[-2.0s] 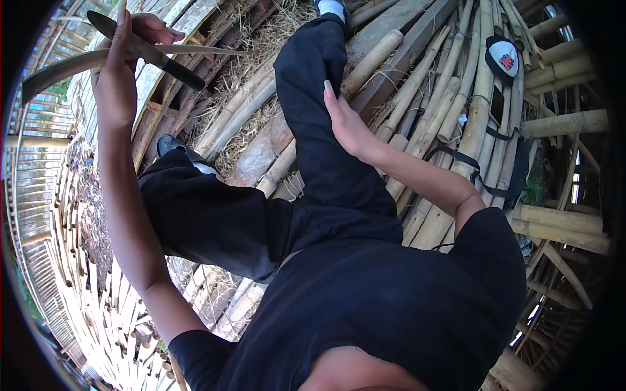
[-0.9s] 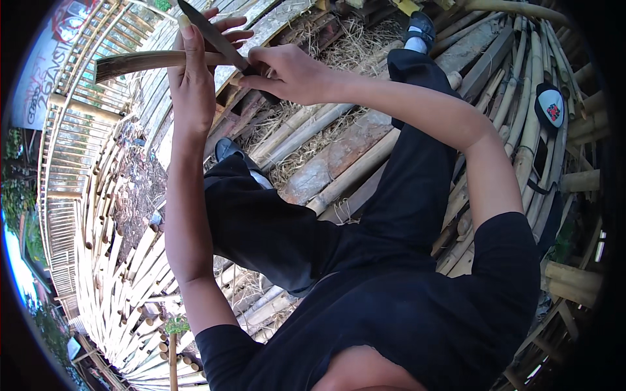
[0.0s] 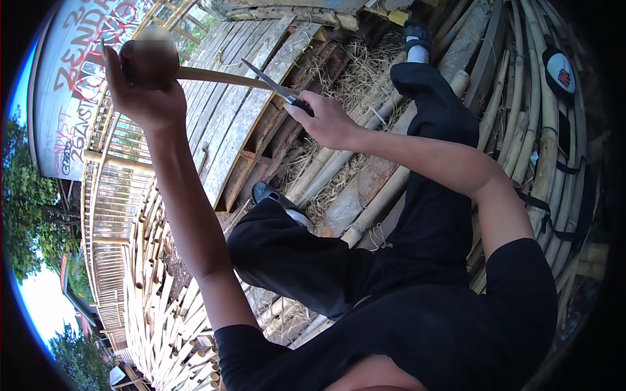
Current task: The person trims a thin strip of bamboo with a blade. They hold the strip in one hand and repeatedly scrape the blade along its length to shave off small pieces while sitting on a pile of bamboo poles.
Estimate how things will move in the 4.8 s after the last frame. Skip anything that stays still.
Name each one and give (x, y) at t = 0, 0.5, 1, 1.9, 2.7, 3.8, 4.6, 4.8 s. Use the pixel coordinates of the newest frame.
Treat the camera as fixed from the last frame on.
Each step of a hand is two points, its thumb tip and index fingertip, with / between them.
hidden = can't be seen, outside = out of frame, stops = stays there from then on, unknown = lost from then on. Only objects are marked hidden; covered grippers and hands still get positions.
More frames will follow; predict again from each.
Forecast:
thin bamboo strip: (230, 79) (239, 114) (243, 115) (242, 118) (236, 128) (243, 126) (247, 119) (245, 124)
knife with black handle: (282, 92) (277, 114) (256, 115) (234, 130) (245, 117) (250, 119) (306, 112) (280, 116)
left hand: (106, 51)/(137, 72) (110, 118)/(138, 147) (116, 114)/(145, 148) (113, 122)/(137, 148) (118, 123)/(144, 148) (112, 125)/(137, 147) (120, 114)/(140, 135) (115, 122)/(135, 143)
right hand: (291, 108)/(301, 112) (287, 131)/(299, 129) (273, 137)/(289, 150) (251, 147)/(266, 155) (261, 136)/(277, 152) (269, 136)/(283, 152) (308, 121)/(317, 136) (286, 124)/(293, 139)

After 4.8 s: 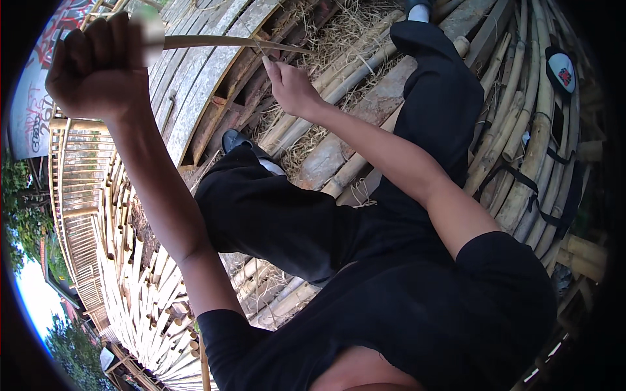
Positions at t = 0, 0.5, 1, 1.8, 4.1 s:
thin bamboo strip: (225, 41) (220, 38) (221, 38) (194, 60) hidden
knife with black handle: (262, 51) (260, 40) (276, 49) (261, 54) hidden
left hand: (61, 47)/(82, 72) (66, 51)/(76, 79) (62, 53)/(83, 75) (59, 55)/(83, 60) (379, 305)/(360, 300)
right hand: (269, 60)/(274, 79) (272, 51)/(286, 72) (284, 59)/(290, 78) (261, 71)/(263, 80) (208, 34)/(210, 33)

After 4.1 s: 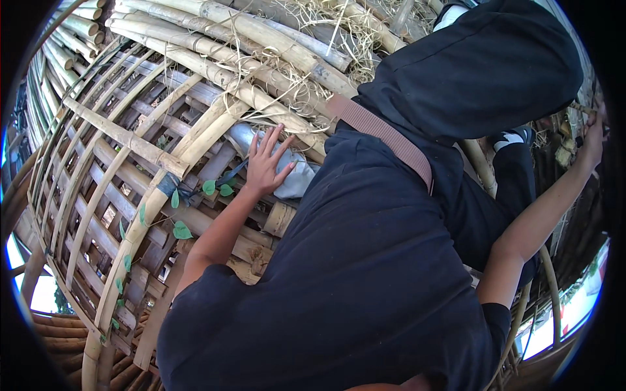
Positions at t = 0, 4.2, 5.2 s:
left hand: (295, 164)/(293, 136) (422, 45)/(425, 33) (536, 251)/(563, 158)

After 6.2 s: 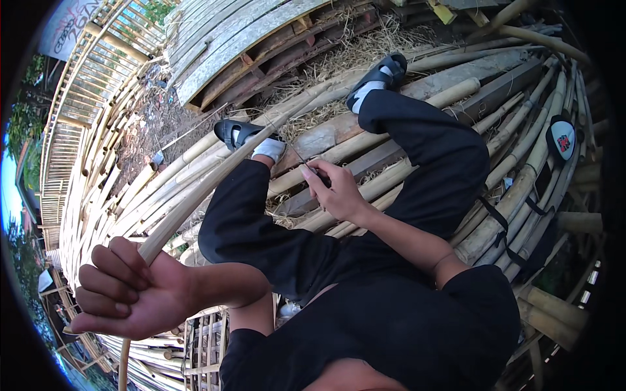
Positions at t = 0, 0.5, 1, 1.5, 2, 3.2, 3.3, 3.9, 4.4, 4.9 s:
thin bamboo strip: (230, 164) (212, 149) (220, 151) (216, 161) (214, 167) (236, 159) (238, 156) (237, 148) (233, 135) (226, 149)
knife with black handle: (305, 163) (257, 148) (242, 149) (247, 137) (225, 136) (276, 116) (289, 111) (261, 116) (294, 101) (261, 111)
left hand: (74, 326)/(121, 316) (55, 298)/(96, 288) (60, 293)/(101, 294) (45, 271)/(99, 282) (39, 260)/(96, 275) (38, 249)/(101, 273) (37, 253)/(99, 274) (33, 263)/(88, 272) (31, 252)/(83, 266) (35, 258)/(88, 271)
right hand: (306, 173)/(306, 170) (280, 161)/(283, 173) (270, 165)/(273, 169) (264, 162)/(275, 167) (253, 165)/(266, 172) (285, 135)/(294, 143) (292, 133)/(299, 142) (285, 137)/(286, 145) (300, 122)/(305, 133) (273, 129)/(280, 139)

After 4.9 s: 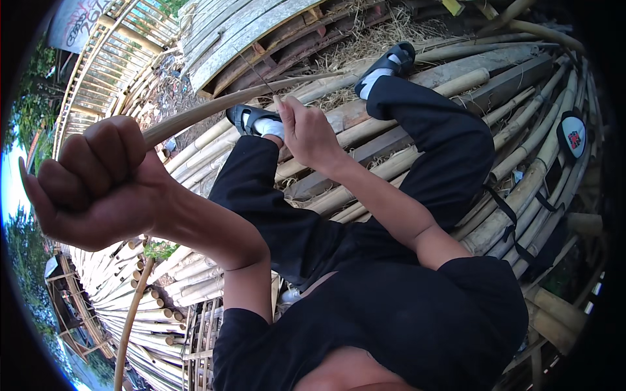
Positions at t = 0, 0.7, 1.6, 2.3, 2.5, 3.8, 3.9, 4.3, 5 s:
thin bamboo strip: (227, 101) (229, 96) (258, 197) (253, 209) (237, 233) (265, 142) (268, 142) (269, 136) (274, 129)
knife with black handle: (270, 88) (297, 86) (342, 126) (343, 140) (346, 140) (301, 115) (304, 116) (302, 113) (282, 106)
left hand: (36, 180)/(82, 205) (33, 179)/(79, 202) (126, 325)/(176, 288) (150, 242)/(201, 252) (111, 323)/(163, 315) (204, 184)/(227, 197) (207, 185)/(230, 199) (184, 178)/(223, 192) (187, 164)/(226, 182)
right hand: (281, 105)/(288, 117) (308, 105)/(309, 116) (347, 138)/(343, 153) (348, 151)/(343, 171) (351, 154)/(346, 175) (306, 125)/(320, 137) (308, 123)/(321, 134) (308, 124)/(315, 136) (298, 120)/(306, 136)

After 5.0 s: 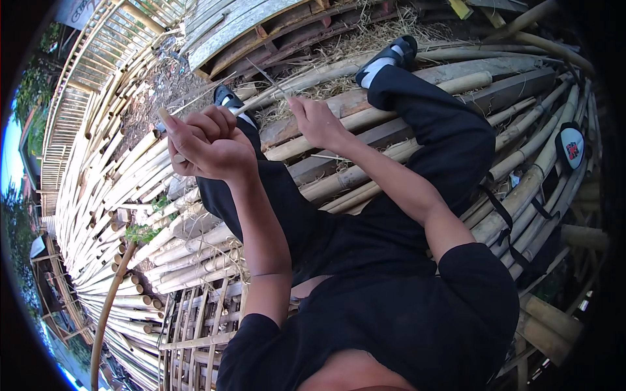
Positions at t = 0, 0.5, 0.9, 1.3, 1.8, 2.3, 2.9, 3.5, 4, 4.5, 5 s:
thin bamboo strip: (266, 95) (266, 96) (264, 100) (262, 101) (260, 101) (256, 102) (254, 101) (245, 98) (225, 92) (217, 86) (204, 90)
knife with black handle: (277, 86) (277, 87) (292, 92) (292, 91) (272, 91) (269, 95) (319, 94) (291, 95) (277, 100) (254, 92) (241, 73)
left hand: (167, 124)/(208, 150) (174, 115)/(209, 145) (167, 124)/(202, 152) (166, 123)/(201, 151) (171, 116)/(203, 148) (172, 121)/(200, 151) (164, 139)/(191, 159) (119, 159)/(161, 147) unknown
right hand: (292, 101)/(298, 119) (298, 99)/(302, 117) (297, 101)/(307, 118) (300, 102)/(308, 117) (291, 103)/(298, 120) (290, 108)/(294, 122) (320, 100)/(327, 112) (301, 113)/(306, 124) (295, 119)/(300, 137) (282, 115)/(287, 137) (270, 100)/(281, 120)

